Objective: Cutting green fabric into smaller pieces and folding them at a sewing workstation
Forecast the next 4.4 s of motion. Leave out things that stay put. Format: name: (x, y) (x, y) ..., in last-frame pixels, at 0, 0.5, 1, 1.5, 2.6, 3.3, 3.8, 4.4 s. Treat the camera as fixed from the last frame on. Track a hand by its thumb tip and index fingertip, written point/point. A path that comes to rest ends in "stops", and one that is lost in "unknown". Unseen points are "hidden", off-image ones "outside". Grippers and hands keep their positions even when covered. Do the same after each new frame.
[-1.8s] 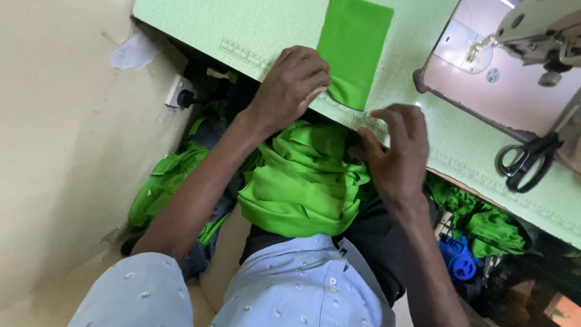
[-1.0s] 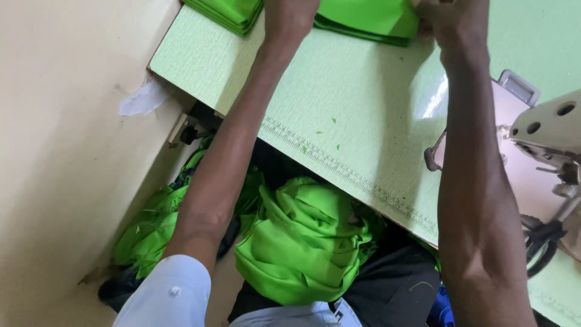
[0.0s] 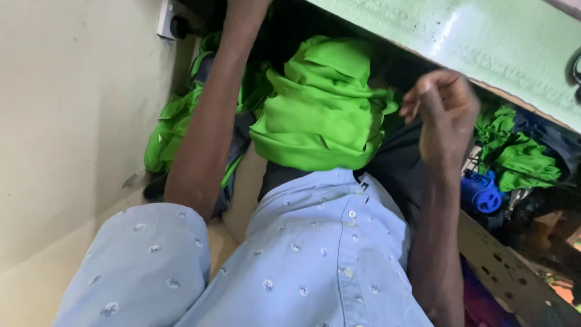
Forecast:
green fabric piece: (313, 132) (313, 132) (330, 146) (364, 175) (392, 41) outside outside outside
left hand: (315, 41)/(320, 38) (329, 139)/(324, 129) (311, 164)/(304, 158) (302, 189)/(305, 159) unknown
right hand: (422, 80)/(421, 85) (352, 155)/(366, 141) (345, 171)/(351, 161) (425, 177)/(445, 184) (404, 130)/(423, 98) (401, 89)/(421, 44) (409, 22)/(431, 1) (413, 15)/(433, 3)

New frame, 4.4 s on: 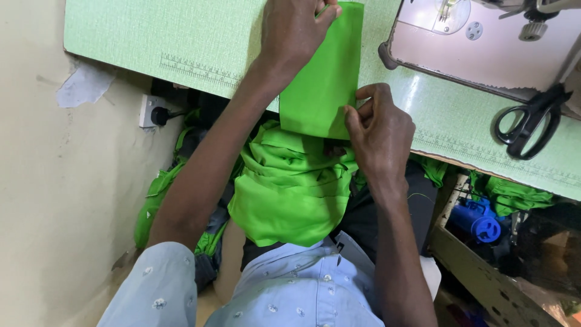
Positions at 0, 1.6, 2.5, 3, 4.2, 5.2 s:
green fabric piece: (325, 77) (348, 63) (328, 81) (333, 76) (328, 76) (391, 87)
right hand: (347, 108)/(360, 100) (402, 112)/(391, 94) (401, 119)/(379, 112) (399, 120)/(380, 116) (395, 118)/(380, 113) (506, 129)/(535, 129)

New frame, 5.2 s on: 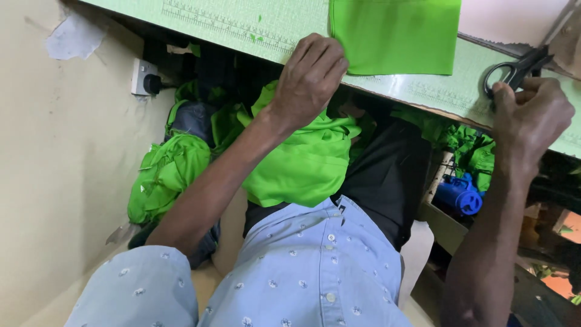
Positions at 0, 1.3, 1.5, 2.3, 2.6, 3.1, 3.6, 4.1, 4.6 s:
green fabric piece: (396, 35) (381, 39) (382, 39) (382, 33) (377, 31) (384, 34) (361, 20) (325, 29) (328, 37)
black-handled scissors: (531, 64) (338, 135) (337, 129) (333, 100) (330, 86) (345, 97) (374, 151) (350, 150) (350, 118)
left hand: (340, 61)/(344, 59) (331, 69)/(329, 62) (331, 71)/(329, 63) (330, 71)/(328, 62) (327, 70)/(325, 64) (328, 96)/(330, 91) (356, 42)/outside (335, 35)/outside (337, 41)/outside
right hand: (495, 86)/(522, 84) (331, 176)/(332, 185) (331, 172)/(332, 180) (331, 140)/(339, 160) (333, 127)/(330, 144) (341, 148)/(341, 165) (364, 190)/(356, 199) (361, 194)/(343, 214) (345, 166)/(340, 173)

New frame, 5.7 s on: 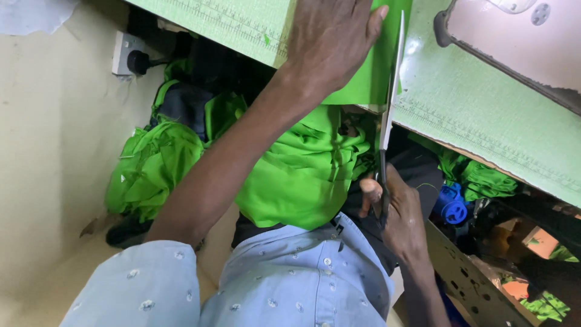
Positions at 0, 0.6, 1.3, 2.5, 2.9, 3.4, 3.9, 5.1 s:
green fabric piece: (363, 55) (362, 53) (355, 59) (371, 73) (364, 75) (360, 72) hidden outside
black-handled scissors: (386, 129) (380, 123) (382, 111) (425, 122) (429, 109) (447, 121) (571, 135) (551, 131)
left hand: (385, 11)/outside (383, 41)/outside (380, 51)/outside (402, 18)/outside (394, 33)/outside (394, 24)/outside unknown
right hand: (365, 180)/(365, 193) (357, 174)/(356, 184) (356, 161)/(360, 177) (406, 187)/(448, 181) (410, 177)/(456, 170) (416, 174)/(450, 194) (529, 152)/(557, 160) outside

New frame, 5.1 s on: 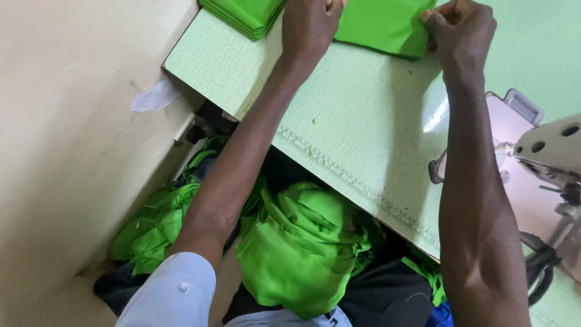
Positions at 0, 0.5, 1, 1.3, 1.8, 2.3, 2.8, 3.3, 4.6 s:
green fabric piece: (381, 23) (372, 33) hidden hidden hidden hidden hidden hidden hidden
green fabric piece: hidden hidden (291, 282) (304, 282) (330, 279) (359, 228) (359, 243) (378, 177) (372, 163)
left hand: (340, 1)/outside (335, 2)/(339, 9) (303, 215)/(302, 212) (288, 264)/(291, 256) (280, 208)/(280, 197) (385, 181)/(379, 165) (335, 308)/(355, 302) (398, 207)/(398, 202) (391, 126)/(401, 115)
right hand: (426, 14)/(428, 16) (424, 25)/(427, 32) (337, 295)/(342, 291) (328, 313)/(338, 311) outside (361, 306)/(376, 287) (366, 321)/(367, 300) (374, 229)/(385, 238) (383, 207)/(401, 206)

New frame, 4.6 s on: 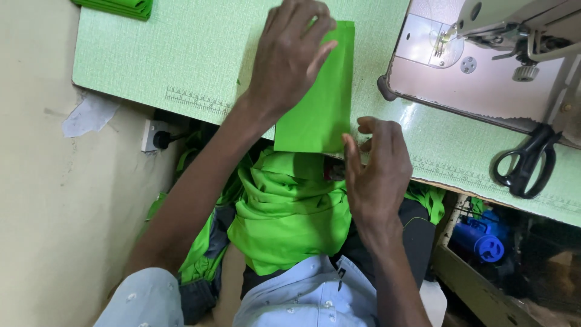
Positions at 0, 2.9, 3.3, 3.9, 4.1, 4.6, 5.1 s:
green fabric piece: (322, 91) (334, 119) (341, 120) (385, 131) (381, 133) (374, 136) (368, 129)
black-handled scissors: (537, 144) (537, 144) (537, 144) (529, 157) (502, 195) (346, 235) (341, 214)
right hand: (347, 135)/(362, 126) (400, 148)/(384, 139) (397, 147)/(387, 139) (518, 165)/(525, 181) (480, 212)/(479, 213) (346, 290)/(339, 289) (331, 263)/(332, 262)

